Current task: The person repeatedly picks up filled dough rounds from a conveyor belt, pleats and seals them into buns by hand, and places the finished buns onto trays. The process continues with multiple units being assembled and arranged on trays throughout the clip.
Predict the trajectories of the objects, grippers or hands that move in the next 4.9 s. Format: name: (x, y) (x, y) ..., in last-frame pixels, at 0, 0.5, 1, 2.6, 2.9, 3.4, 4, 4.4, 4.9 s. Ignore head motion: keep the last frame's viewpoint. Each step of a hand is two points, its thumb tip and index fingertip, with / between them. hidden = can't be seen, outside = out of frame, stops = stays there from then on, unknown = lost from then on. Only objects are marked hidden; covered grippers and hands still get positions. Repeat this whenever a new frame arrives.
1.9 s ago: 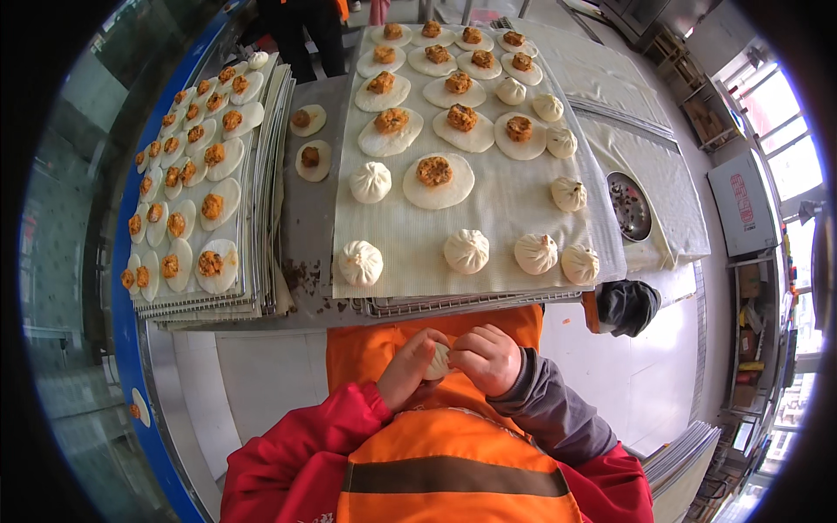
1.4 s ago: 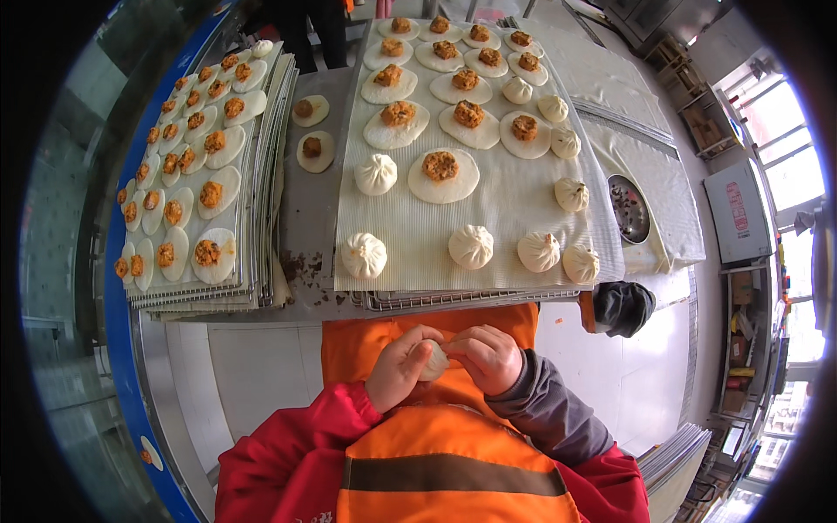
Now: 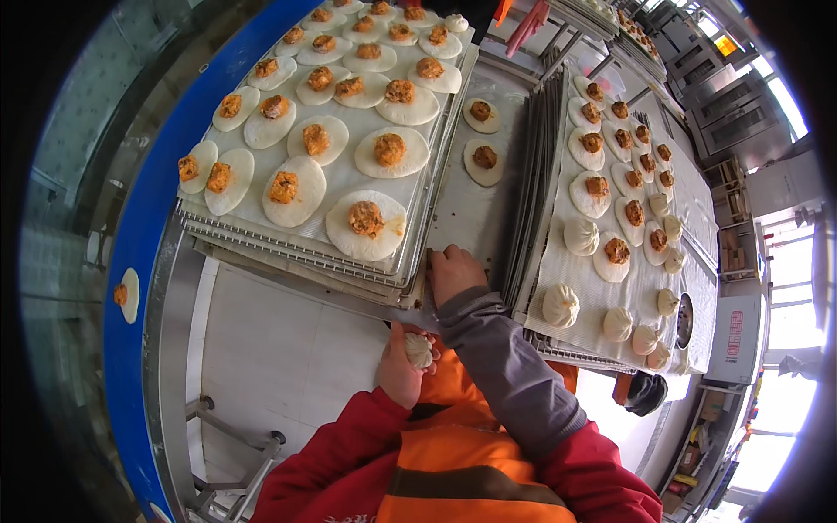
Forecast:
pleated white bun: (418, 349) (421, 342) (466, 367) (653, 282) stops
filled dough bun: (613, 256) (613, 256) (613, 256) (601, 255) (651, 284) (546, 415) (526, 400) (524, 400) (518, 408)
left hand: (390, 322)/(418, 336) (391, 317)/(426, 324) (424, 335)/(464, 342) (600, 264)/(601, 239) (641, 312)/(652, 276) (558, 389)/(556, 380) (543, 407)/(539, 389) (528, 407)/(530, 394) (518, 413)/(526, 398)
right hand: (432, 272)/(439, 264) (443, 273)/(441, 268) (474, 368)/(470, 353) (652, 315)/(663, 282) (670, 340)/(693, 298) (563, 418)/(559, 412) (537, 409)/(543, 398) stops

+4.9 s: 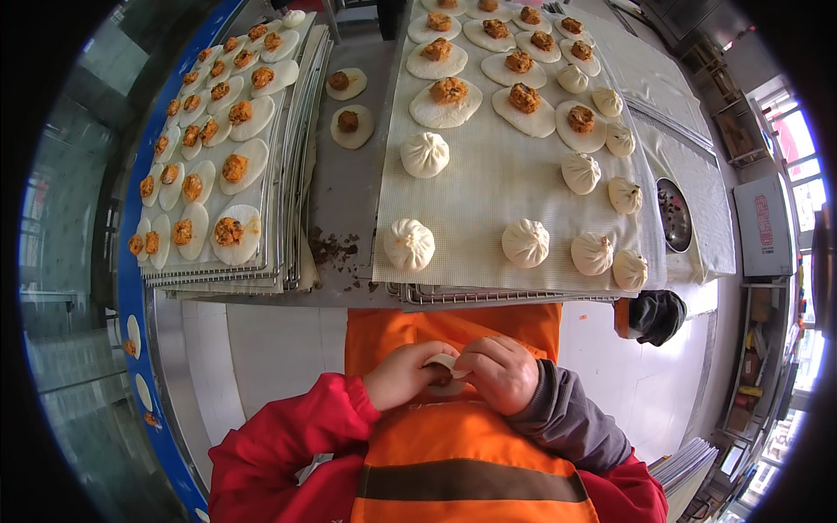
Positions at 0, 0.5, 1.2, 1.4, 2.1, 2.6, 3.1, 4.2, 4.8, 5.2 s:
filled dough bun: (445, 371) (446, 368) (443, 364) (441, 365) (446, 363) (438, 363) (428, 362) (394, 370) (352, 348) (339, 324)
left hand: (449, 376)/(459, 357) (449, 365)/(460, 349) (446, 364)/(457, 338) (445, 366)/(458, 345) (439, 357)/(456, 342) (428, 326)/(454, 343) (412, 337)/(444, 345) (379, 337)/(410, 362) (324, 333)/(360, 333) (309, 314)/(338, 312)
right hand: (463, 372)/(458, 360) (465, 364)/(464, 352) (466, 367)/(463, 354) (461, 365)/(456, 358) (458, 365)/(453, 353) (460, 370)/(451, 357) (447, 361)/(441, 350) (416, 371)/(405, 364) (364, 352)/(360, 342) (344, 273)/(343, 262)

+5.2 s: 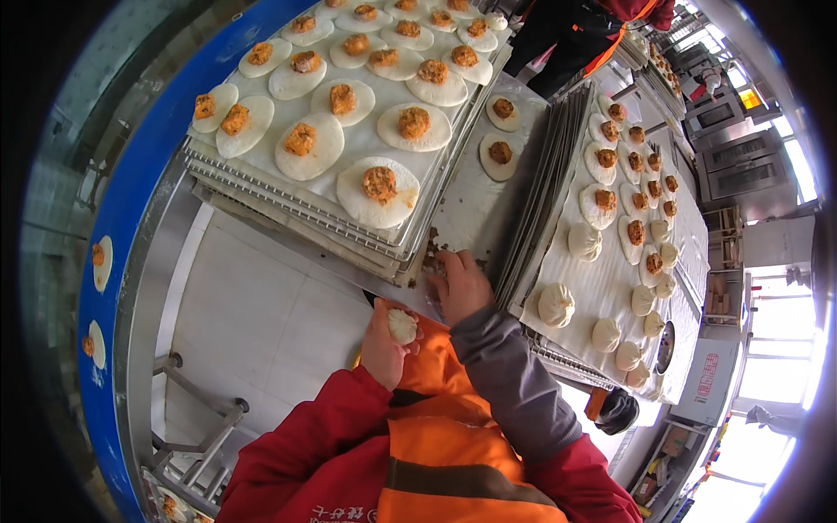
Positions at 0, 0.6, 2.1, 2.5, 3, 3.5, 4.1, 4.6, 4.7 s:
filled dough bun: (402, 327) (400, 323) (636, 304) (618, 272) stops
filled dough bun: (600, 204) (600, 204) (600, 204) (586, 203) (583, 198) (617, 360) (562, 419) (512, 388) (512, 391)
left hand: (374, 303)/(405, 314) (387, 307)/(404, 305) (628, 292)/(619, 276) (592, 186)/(572, 177) (593, 209)/(587, 184) (639, 361)/(628, 328) (567, 390)/(566, 377) (531, 400)/(520, 376) (528, 398)/(519, 372)
right hand: (433, 282)/(436, 271) (436, 261)/(435, 260) (613, 333)/(629, 287) (598, 289)/(614, 247) (628, 340)/(642, 302) (627, 358)/(612, 327) (589, 392)/(584, 381) (535, 392)/(530, 383) (531, 390)/(529, 379)

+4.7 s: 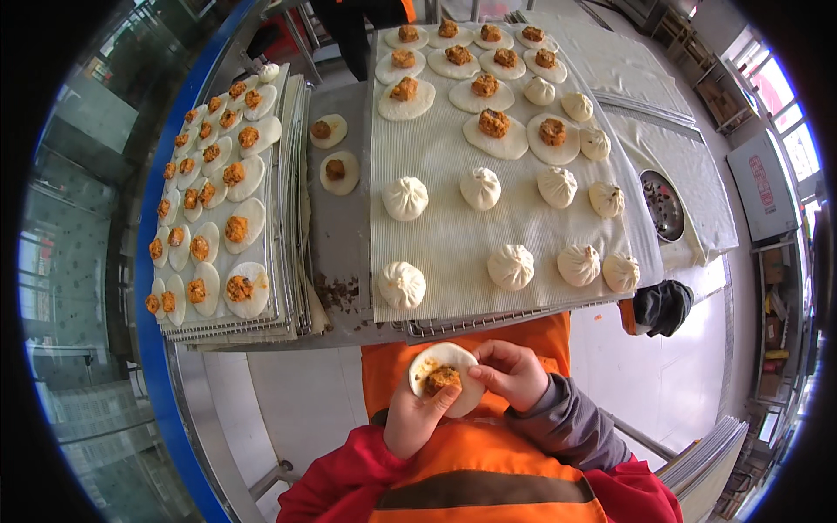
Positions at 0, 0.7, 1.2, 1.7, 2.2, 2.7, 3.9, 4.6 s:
filled dough bun: (445, 379) (440, 398) (439, 395) (441, 393) (436, 396) (434, 380) (418, 385) (406, 393)
left hand: (454, 384)/(444, 357) (449, 392)/(453, 377) (443, 395)/(450, 362) (445, 392)/(458, 376) (437, 387)/(454, 370) (433, 384)/(439, 354) (396, 361)/(434, 362) (382, 368)/(427, 370)
right hand: (469, 368)/(468, 356) (459, 388)/(453, 373) (455, 390)/(452, 376) (454, 388)/(448, 375) (454, 396)/(448, 384) (450, 383)/(446, 373) (438, 381)/(433, 371) (434, 390)/(427, 384)

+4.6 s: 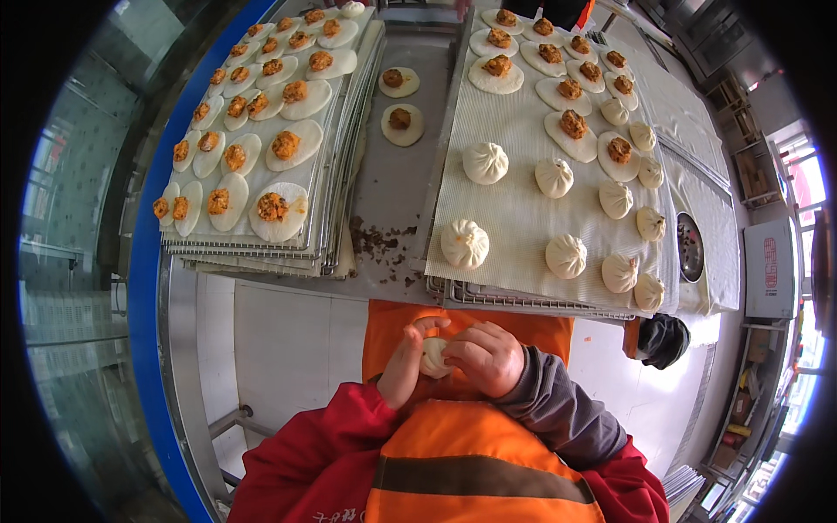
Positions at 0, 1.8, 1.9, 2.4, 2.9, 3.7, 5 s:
filled dough bun: (435, 357) (358, 318) (359, 321) (351, 315) (370, 332) (471, 237) (486, 93)
left hand: (410, 326)/(449, 340) (326, 302)/(363, 307) (323, 302)/(362, 306) (312, 297)/(356, 297) (317, 316)/(379, 305) (387, 174)/(453, 147) (506, 101)/(488, 78)
right hand: (454, 362)/(453, 353) (377, 280)/(374, 271) (385, 253)/(385, 248) (369, 256)/(370, 253) (386, 322)/(388, 319) (472, 272)/(456, 173) (515, 95)/(515, 91)

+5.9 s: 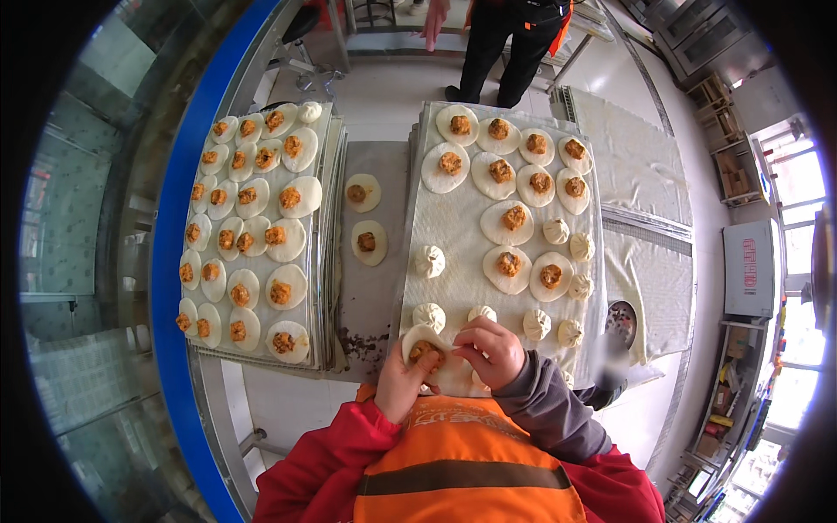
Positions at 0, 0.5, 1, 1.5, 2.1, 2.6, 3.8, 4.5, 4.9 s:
filled dough bun: (425, 350) (441, 372) (438, 384) (436, 375) (431, 367) (435, 375) (432, 380) (435, 373) (434, 374)
left hand: (438, 355)/(431, 335) (438, 364)/(442, 355) (441, 376)/(446, 367) (433, 369)/(443, 358) (432, 368)/(443, 348) (434, 369)/(445, 350) (415, 341)/(444, 352) stops
right hand: (459, 348)/(458, 338) (456, 360)/(451, 348) (452, 371)/(449, 361) (456, 369)/(449, 358) (453, 364)/(452, 353) (448, 376)/(443, 363) (447, 373)/(443, 364) (450, 368)/(447, 360) (447, 375)/(448, 366)

